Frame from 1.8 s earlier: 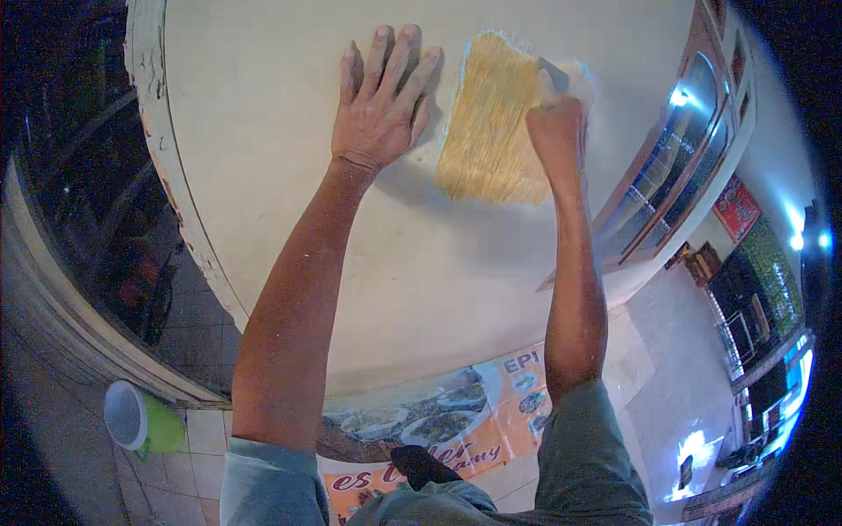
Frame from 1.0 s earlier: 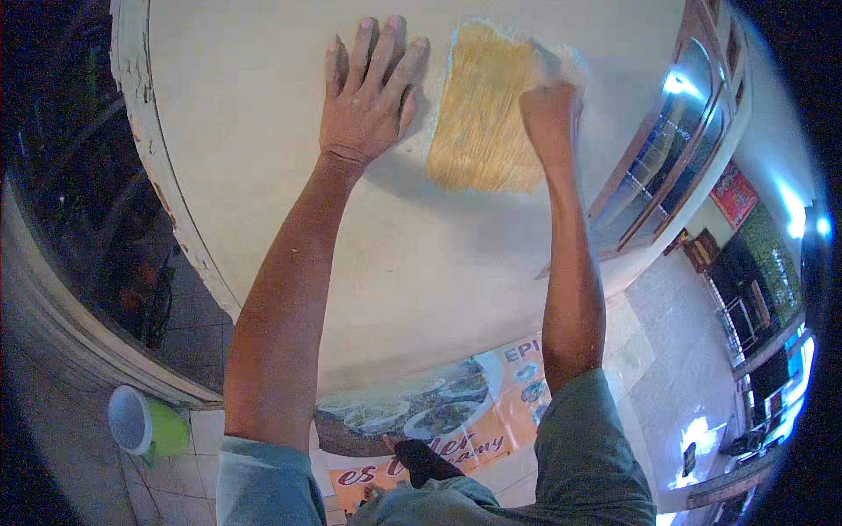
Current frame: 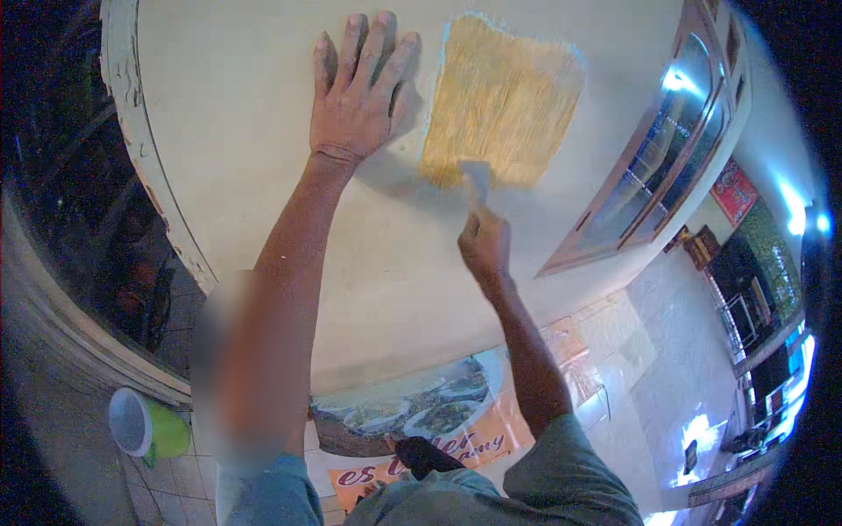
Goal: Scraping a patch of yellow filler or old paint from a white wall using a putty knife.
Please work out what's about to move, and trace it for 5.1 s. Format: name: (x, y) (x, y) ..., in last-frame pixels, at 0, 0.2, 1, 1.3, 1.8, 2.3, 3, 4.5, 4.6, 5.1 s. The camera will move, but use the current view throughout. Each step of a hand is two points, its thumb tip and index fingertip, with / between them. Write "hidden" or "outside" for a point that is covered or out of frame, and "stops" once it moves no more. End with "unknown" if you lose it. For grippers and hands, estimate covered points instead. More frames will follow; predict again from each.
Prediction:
metal putty knife: (475, 185) (456, 147) (463, 207) (454, 211) (467, 218) (468, 215) (455, 208) (482, 205) (503, 207) (499, 214)
left hand: (405, 86)/(417, 39) (406, 87)/(417, 40) (397, 238)/(354, 184) (384, 242)/(341, 185) (391, 247)/(340, 190) (392, 245)/(348, 191) (389, 243)/(351, 190) stops
right hand: (472, 222)/(467, 204) (455, 189)/(449, 138) (456, 251)/(447, 208) (459, 258)/(445, 210) (468, 265)/(459, 219) (475, 257)/(456, 224) (473, 249)/(445, 219) (493, 243)/(470, 212) (508, 239)/(489, 209) (501, 251)/(486, 219)

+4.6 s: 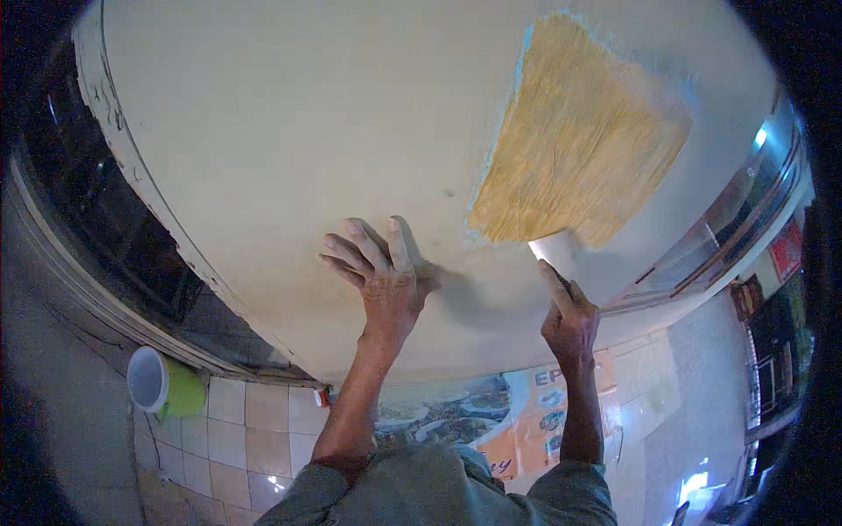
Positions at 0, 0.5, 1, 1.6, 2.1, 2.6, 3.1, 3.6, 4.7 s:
metal putty knife: (559, 259) (554, 263) (476, 245) (487, 245) (478, 255) (476, 256) (481, 237) (484, 239) (500, 213)
right hand: (557, 297)/(542, 261) (547, 304)/(538, 269) (489, 302)/(468, 255) (476, 298)/(473, 242) (465, 302)/(459, 258) (466, 299)/(463, 259) (464, 286)/(468, 237) (466, 296)/(472, 241) (475, 289)/(485, 223)

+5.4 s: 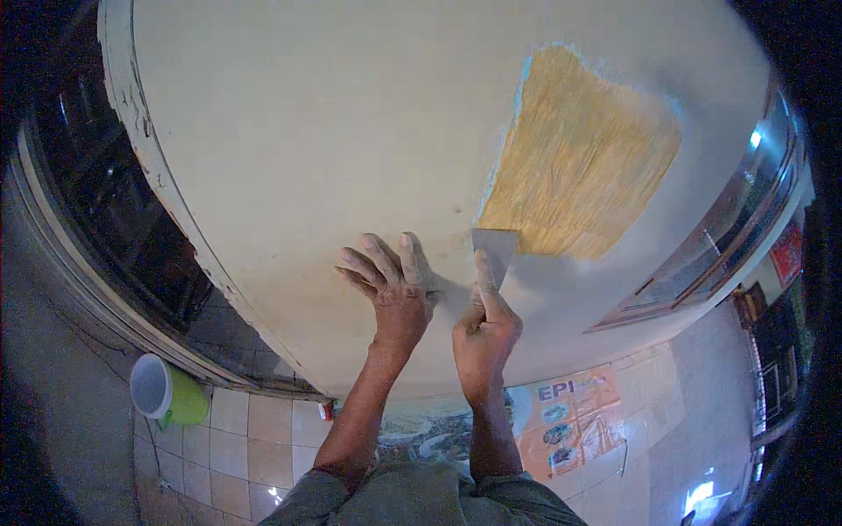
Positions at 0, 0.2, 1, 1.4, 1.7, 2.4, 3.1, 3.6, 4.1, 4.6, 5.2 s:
metal putty knife: (493, 256) (491, 262) (491, 257) (509, 236) (500, 252) (503, 225) (532, 184) (505, 207) (482, 216) (450, 226) (438, 248)
left hand: (435, 286)/(398, 236) (432, 285)/(402, 235) (431, 282)/(402, 236) (433, 283)/(407, 235) (430, 283)/(409, 237) (426, 283)/(408, 237) (426, 286)/(412, 238) (409, 288)/(407, 243) (417, 304)/(407, 260) (432, 281)/(441, 266) (437, 286)/(442, 302)
right hand: (484, 308)/(484, 256) (476, 311)/(483, 256) (475, 310)/(482, 260) (489, 285)/(493, 239) (485, 292)/(494, 241) (495, 266)/(494, 222) (509, 244)/(519, 194) (486, 269)/(495, 213) (461, 265)/(470, 219) (440, 275)/(447, 229) (583, 123)/(608, 79)

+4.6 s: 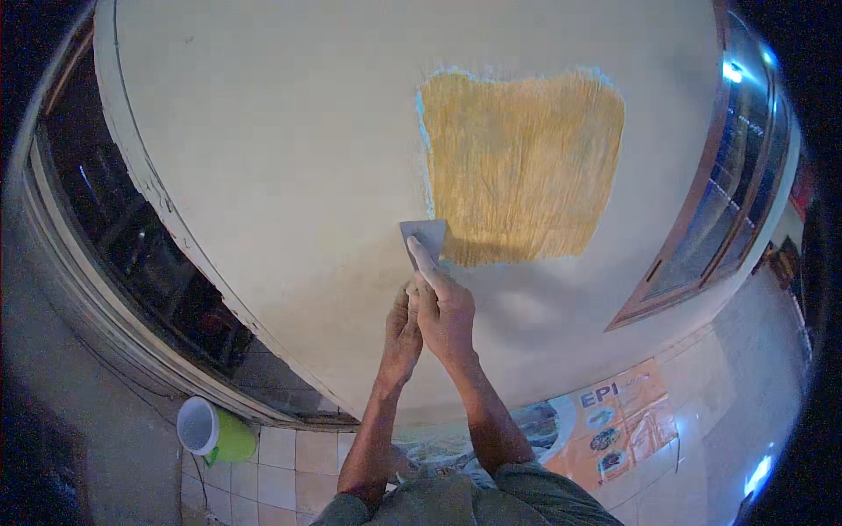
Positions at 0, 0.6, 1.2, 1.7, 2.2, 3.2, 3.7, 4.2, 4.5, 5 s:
metal putty knife: (425, 247) (420, 268) (427, 284) (432, 284) (436, 229) (432, 200) (429, 216) (434, 230) (440, 266) (434, 272)
left hand: (416, 297)/(428, 284) (421, 302)/(432, 316) (430, 308)/(432, 333) (436, 309)/(437, 336) (437, 259)/(442, 295) (431, 228)/(436, 272) (427, 252)/(435, 288) (435, 262)/(441, 294) (437, 296)/(451, 312) (421, 307)/(429, 305)
right hand: (422, 291)/(420, 251) (510, 126)/(517, 76) (514, 138)/(523, 89) (518, 129)/(524, 84) (519, 127)/(527, 83) (520, 130)/(529, 86) (524, 129)/(532, 85) (535, 141)/(548, 98) (451, 313)/(454, 275) (433, 298)/(431, 270)

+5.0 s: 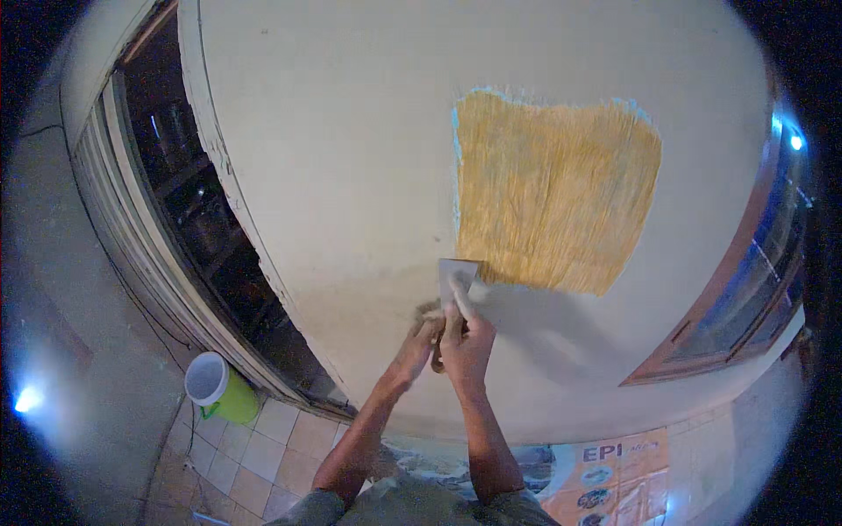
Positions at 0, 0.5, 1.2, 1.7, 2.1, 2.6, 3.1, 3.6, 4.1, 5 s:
metal putty knife: (457, 284) (489, 256) (489, 282) (494, 248) (498, 244) (494, 228) (487, 240) (487, 254) (498, 222) (498, 201)
left hand: (438, 315)/(447, 316) (430, 175)/(394, 114) (437, 174)/(404, 115) unknown
right hand: (451, 309)/(455, 282) (474, 273)/(485, 247) (477, 293)/(481, 268) (483, 261)/(489, 234) (483, 259)/(489, 234) (482, 253)/(488, 222) (480, 252)/(484, 220) (478, 263)/(485, 230) (480, 240)/(491, 208) (482, 218)/(494, 191)

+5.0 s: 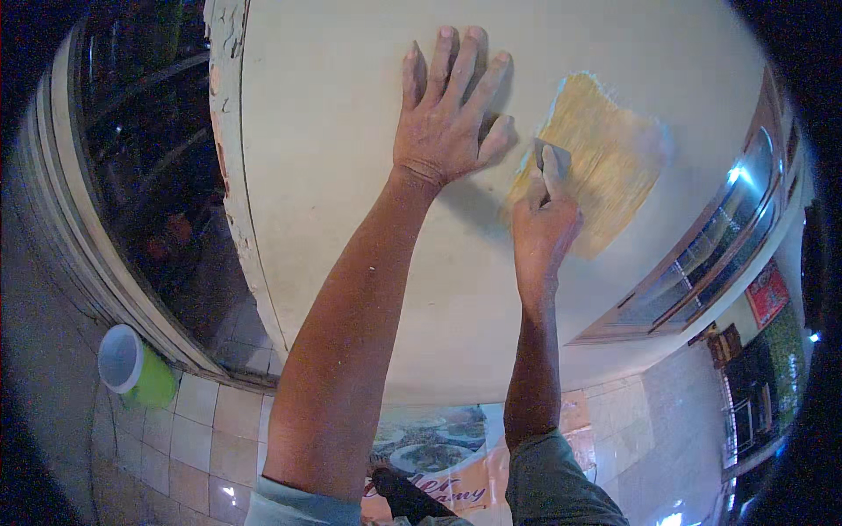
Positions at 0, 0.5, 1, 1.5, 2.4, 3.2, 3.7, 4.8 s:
metal putty knife: (551, 164) (587, 111) (562, 144) (545, 183) (551, 157) (492, 264) (520, 217) (503, 248)
right hand: (536, 176)/(545, 155) (566, 128)/(571, 114) (553, 146)/(554, 140) (532, 195)/(540, 170) (544, 175)/(555, 144) (481, 280)/(490, 254) (498, 232)/(510, 208) (486, 255)/(504, 223)

